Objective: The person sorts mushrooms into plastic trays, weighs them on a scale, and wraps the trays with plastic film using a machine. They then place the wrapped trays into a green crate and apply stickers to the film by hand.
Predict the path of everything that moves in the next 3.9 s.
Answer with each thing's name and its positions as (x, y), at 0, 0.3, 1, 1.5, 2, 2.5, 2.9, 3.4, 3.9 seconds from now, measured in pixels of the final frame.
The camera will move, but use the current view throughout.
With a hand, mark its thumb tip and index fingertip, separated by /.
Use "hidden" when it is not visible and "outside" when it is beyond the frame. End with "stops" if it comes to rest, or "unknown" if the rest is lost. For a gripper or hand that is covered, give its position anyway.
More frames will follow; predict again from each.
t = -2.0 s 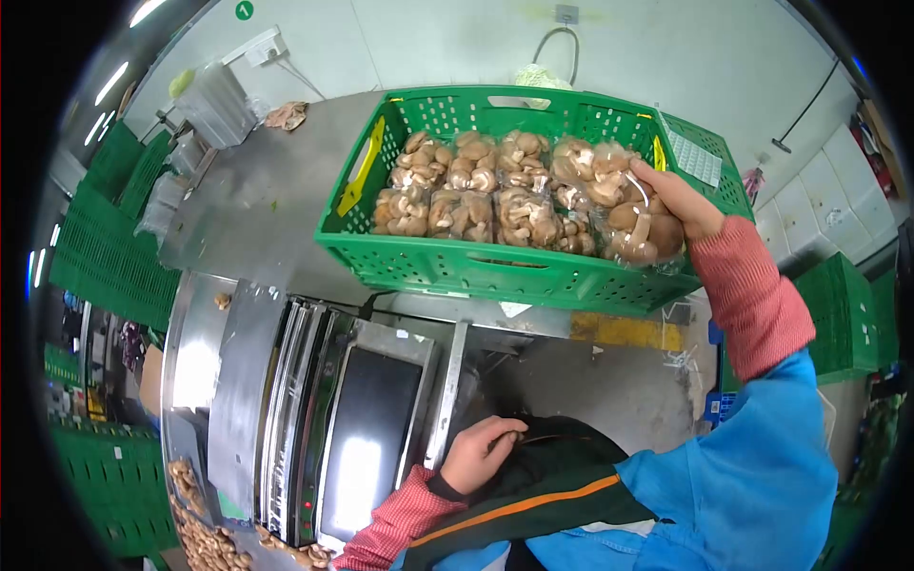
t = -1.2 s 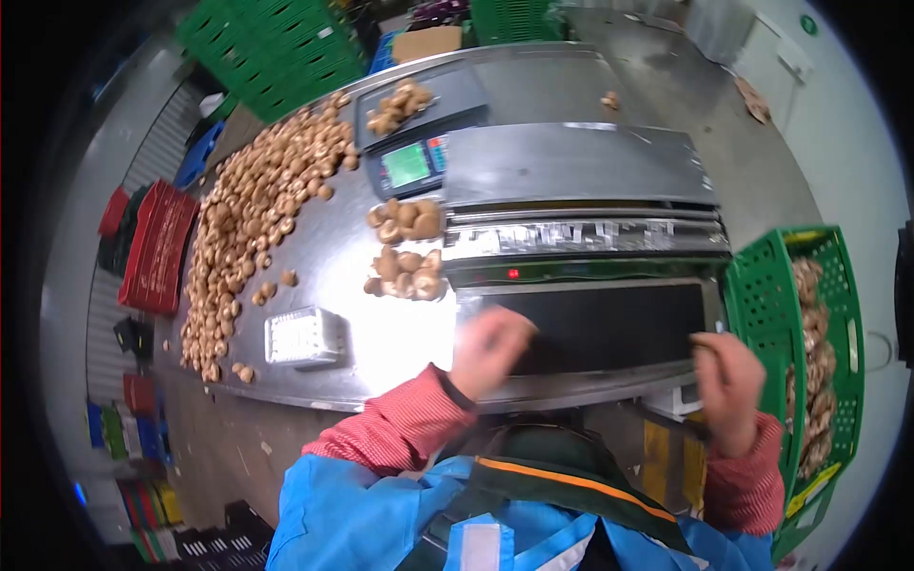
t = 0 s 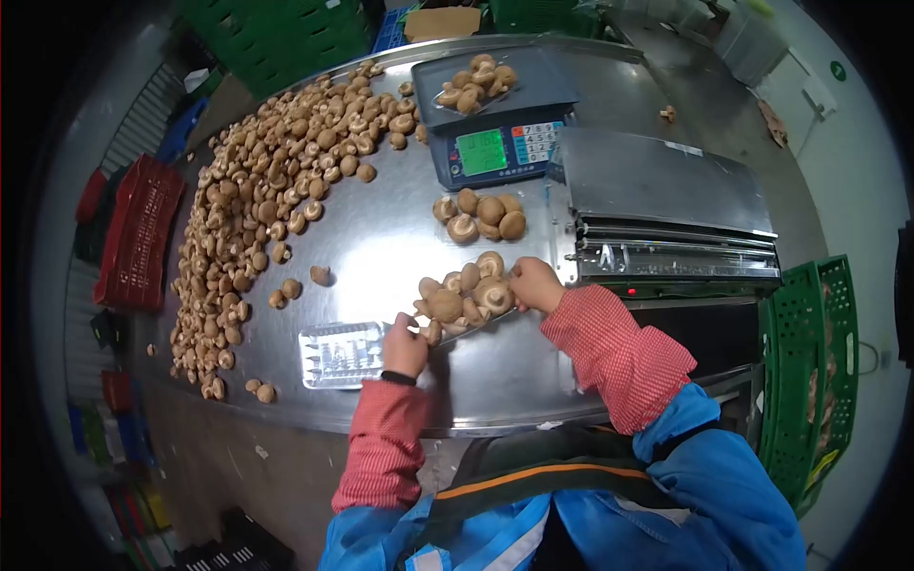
plastic tray of mushrooms: (464, 297) (554, 212) (668, 185) (668, 185) (668, 185) (669, 209) (694, 330) (649, 361) (661, 372)
clear plastic wrapping film: (671, 260) (671, 260) (671, 260) (669, 254) (639, 164) (645, 209) (665, 329) (635, 357) (642, 370)
left hand: (418, 333)/(412, 325) (484, 254)/(477, 243) (623, 205)/(625, 177) (635, 239)/(637, 240) (624, 127)/(622, 128) (630, 163)/(618, 179) (650, 296)/(644, 305) (601, 353)/(594, 363) (586, 372)/(589, 390)
right hand: (512, 282)/(511, 283) (629, 209)/(620, 215) (751, 217)/(746, 200) (758, 259)/(760, 255) (707, 134)/(705, 137) (718, 171)/(700, 175) (748, 293)/(736, 297) (721, 338)/(717, 344) (740, 333)/(742, 351)

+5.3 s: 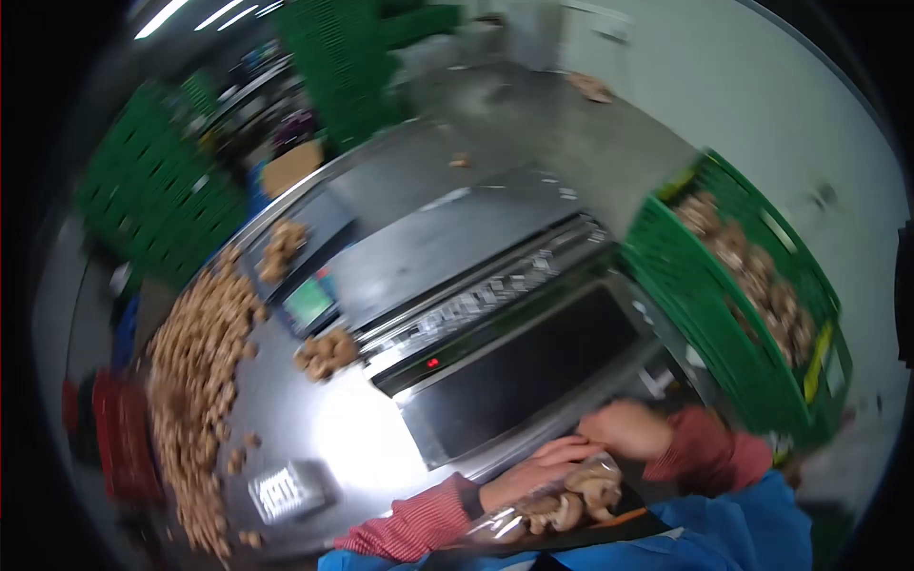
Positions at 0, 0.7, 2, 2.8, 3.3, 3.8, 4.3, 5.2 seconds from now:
plastic tray of mushrooms: hidden (799, 333) (770, 340) stops
plastic tray of mushrooms: (560, 502) (817, 350) (789, 372) stops
sheet of green and white stickers: hidden (839, 357) (839, 357) (825, 359) (862, 398) (818, 421) (791, 390) (790, 348)
left hand: (567, 474)/(591, 458) (738, 344)/(736, 349) (755, 368)/(766, 376) (820, 349)/(819, 347) (866, 381)/(878, 348) (842, 375)/(840, 376) (816, 351)/(809, 356) (790, 303)/(784, 309)
right hand: (582, 446)/(580, 438) (843, 353)/(832, 353) (780, 383)/(791, 368) (831, 386)/(828, 395) (878, 417)/(878, 417) (849, 420)/(845, 423) (829, 386)/(833, 373) (815, 310)/(817, 305)

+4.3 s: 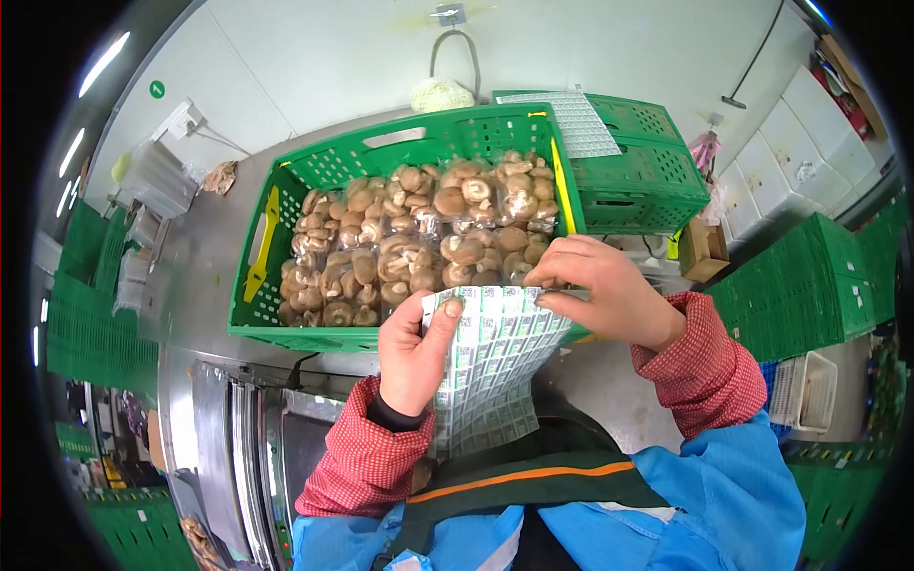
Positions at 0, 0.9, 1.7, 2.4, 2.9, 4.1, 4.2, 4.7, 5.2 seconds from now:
sheet of green and white stickers: (488, 364) (443, 313) (431, 309) (405, 324) (381, 325) (332, 374) (328, 369) (323, 346) (321, 344)
small green and white sticker: (533, 294) hidden (484, 127) hidden hidden hidden hidden hidden hidden
small green and white sticker: hidden hidden (406, 252) (404, 170) hidden hidden hidden hidden hidden
small green and white sticker: hidden hidden hidden hidden hidden hidden hidden (243, 302) (258, 240)
left hand: (457, 305)/(459, 316) (377, 283)/(382, 293) (375, 268)/(376, 279) (345, 299)/(348, 302) (328, 309)/(333, 314) (276, 342)/(282, 339) (272, 335)/(281, 334) (258, 315)/(270, 327) (259, 305)/(272, 325)
right hand: (550, 302)/(539, 281) (517, 147)/(517, 138) (414, 254)/(404, 240) (398, 162)/(404, 156) (360, 178)/(353, 172) (290, 337)/(301, 327) (285, 332)/(301, 327) (279, 307)/(292, 298) (271, 300)/(265, 288)

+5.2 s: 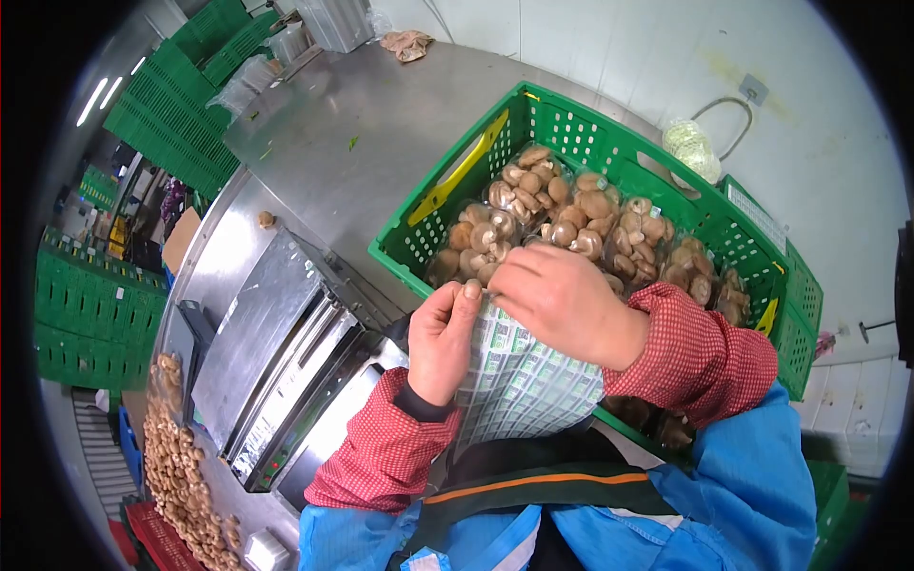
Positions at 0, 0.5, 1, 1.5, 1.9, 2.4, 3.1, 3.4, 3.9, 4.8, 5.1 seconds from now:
sheet of green and white stickers: (521, 378) (518, 362) (512, 353) (503, 361) (500, 379) (476, 385) (531, 451) (556, 447) (550, 473) (567, 461) (559, 462)
small green and white sticker: (528, 209) (542, 149) (547, 158) (547, 161) (547, 161) hidden hidden hidden hidden hidden hidden
small green and white sticker: hidden hidden hidden (479, 307) (505, 224) stops
small green and white sticker: hidden hidden hidden hidden hidden hidden hidden hidden hidden (640, 426) (622, 366)
left hand: (473, 287)/(471, 318) (456, 287)/(454, 319) (450, 288)/(450, 318) (444, 289)/(444, 322) (430, 319)/(434, 345) (389, 325)/(400, 355) (477, 430)/(468, 386) (489, 431)/(481, 422) (517, 434)/(509, 423) (522, 405)/(510, 405) (526, 414)/(517, 408)
right hand: (505, 302)/(510, 286) (549, 150)/(555, 145) (548, 155)/(559, 153) (494, 303)/(497, 283) (517, 221)/(525, 219) (521, 330)/(499, 269) (605, 414)/(595, 387) (610, 443)/(612, 419) (610, 448)/(616, 436) (630, 440)/(631, 405) (630, 454)/(633, 437)

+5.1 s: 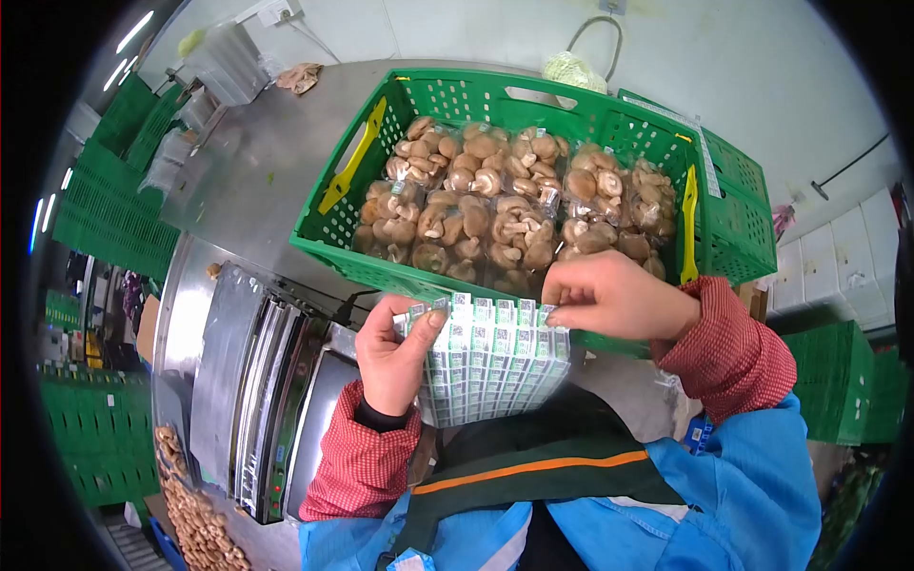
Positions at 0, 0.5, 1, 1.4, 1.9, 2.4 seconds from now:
sheet of green and white stickers: (490, 357) (451, 357) (462, 333) (491, 332) (511, 347) (513, 352)
small green and white sticker: (547, 313) (468, 204) hidden hidden hidden hidden
small green and white sticker: (530, 255) (489, 207) (507, 199) (526, 208) stops
small green and white sticker: hidden hidden hidden (503, 292) (581, 234) (589, 230)
small green and white sticker: hidden hidden hidden hidden (600, 243) (643, 253)
left hand: (439, 317)/(430, 315) (402, 327)/(394, 331) (408, 310)/(400, 313) (446, 304)/(436, 302) (478, 321)/(469, 319) (472, 323)/(458, 324)
right hand: (563, 327)/(560, 311) (472, 197)/(481, 192) (518, 205)/(511, 183) (515, 299)/(508, 278) (589, 229)/(590, 228) (637, 247)/(633, 231)

